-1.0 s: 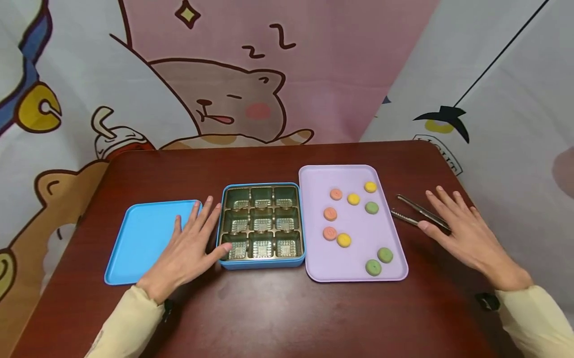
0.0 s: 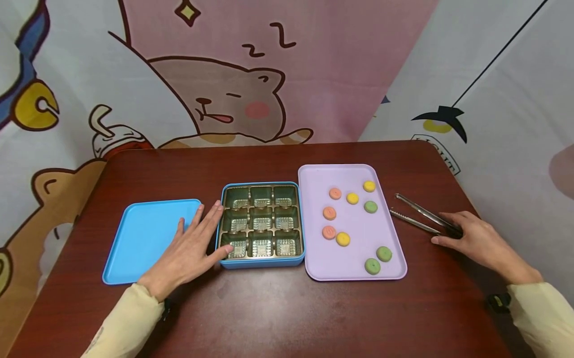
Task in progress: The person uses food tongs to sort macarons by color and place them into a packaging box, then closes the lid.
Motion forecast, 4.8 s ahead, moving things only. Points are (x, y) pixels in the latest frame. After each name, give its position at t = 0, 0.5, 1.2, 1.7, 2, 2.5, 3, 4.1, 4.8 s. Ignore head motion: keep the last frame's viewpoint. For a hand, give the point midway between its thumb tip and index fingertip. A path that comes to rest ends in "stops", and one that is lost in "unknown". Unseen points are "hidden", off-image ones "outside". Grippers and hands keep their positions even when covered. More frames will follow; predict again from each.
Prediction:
metal food tongs: (429, 219) (430, 217) (414, 221) (393, 229) (385, 233) (381, 235) (379, 233) (369, 228) (324, 230)
pink macaron: (329, 233) (329, 233) (329, 233) (329, 233) (329, 233) (329, 233) (329, 233) (319, 221) (273, 231)
right hand: (444, 228) (448, 226) (427, 227) (408, 237) (401, 240) (394, 241) (389, 238) (379, 233) (339, 234)

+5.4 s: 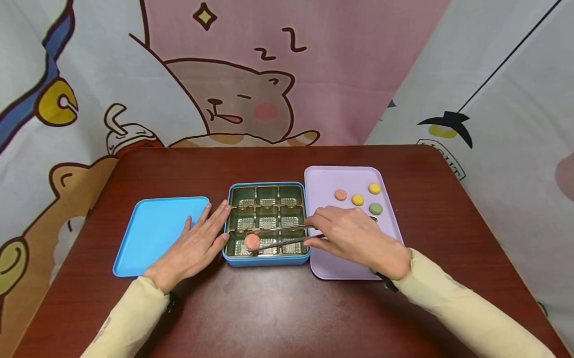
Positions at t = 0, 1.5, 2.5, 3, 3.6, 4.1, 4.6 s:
metal food tongs: (298, 235) (288, 231) (363, 210) (380, 213) (384, 219) stops
pink macaron: (252, 242) (240, 246) (244, 250) stops
right hand: (313, 237) (303, 232) (383, 220) (399, 222) (402, 226) stops

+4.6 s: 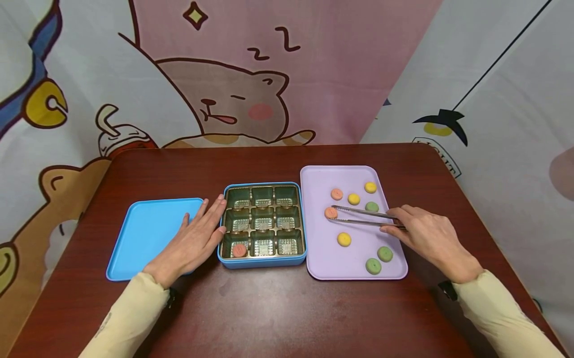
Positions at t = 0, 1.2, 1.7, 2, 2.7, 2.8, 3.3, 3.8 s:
metal food tongs: (378, 219) (365, 211) (346, 209) (334, 209) (306, 211) (303, 211) (291, 209) (284, 206)
pink macaron: (331, 213) (316, 204) (295, 205) (282, 209) (255, 215) (253, 216) (242, 218) (237, 217)
right hand: (394, 226) (382, 218) (364, 214) (350, 215) (321, 213) (318, 214) (307, 214) (298, 211)

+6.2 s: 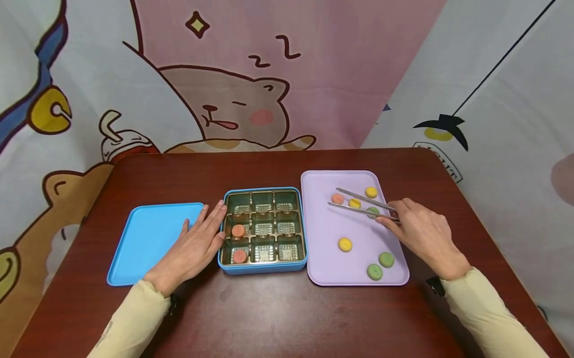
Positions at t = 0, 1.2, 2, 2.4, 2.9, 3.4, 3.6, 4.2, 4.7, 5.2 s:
metal food tongs: (376, 209) (377, 212) (373, 212) (365, 211) (344, 210) (325, 208) (321, 207) (302, 205) (290, 200) (285, 197)
pink macaron: (337, 199) (336, 204) (331, 202) (319, 201) (295, 204) (276, 205) (271, 205) (253, 205) (242, 203) (239, 202)
right hand: (393, 217) (395, 222) (393, 222) (383, 219) (361, 216) (341, 213) (336, 212) (316, 209) (302, 203) (297, 203)

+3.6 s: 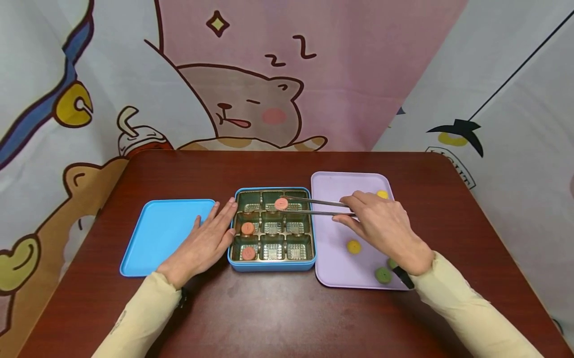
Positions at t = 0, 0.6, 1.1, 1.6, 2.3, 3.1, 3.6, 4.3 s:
metal food tongs: (331, 208) (313, 205) (300, 200) (295, 196) (290, 195) (329, 198) (360, 211) (399, 232)
pink macaron: (282, 204) (264, 203) (253, 201) (250, 199) (248, 207) stops
right hand: (346, 214) (326, 209) (313, 203) (307, 203) (302, 201) (346, 202) (378, 219) (418, 241)

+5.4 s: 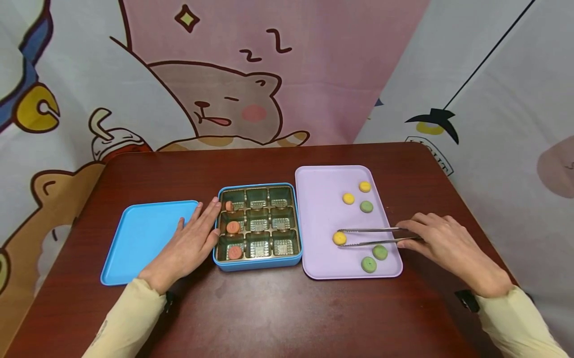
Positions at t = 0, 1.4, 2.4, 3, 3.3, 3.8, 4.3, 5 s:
metal food tongs: (388, 236) (380, 230) (342, 229) (314, 229) (308, 228) (298, 229) (295, 228) (306, 223)
yellow macaron: (340, 238) (328, 229) (290, 234) (265, 242) (260, 244) (254, 246) (253, 248) (260, 250)
right hand: (406, 238) (397, 234) (359, 230) (329, 231) (321, 229) (312, 229) (307, 228) (320, 224)

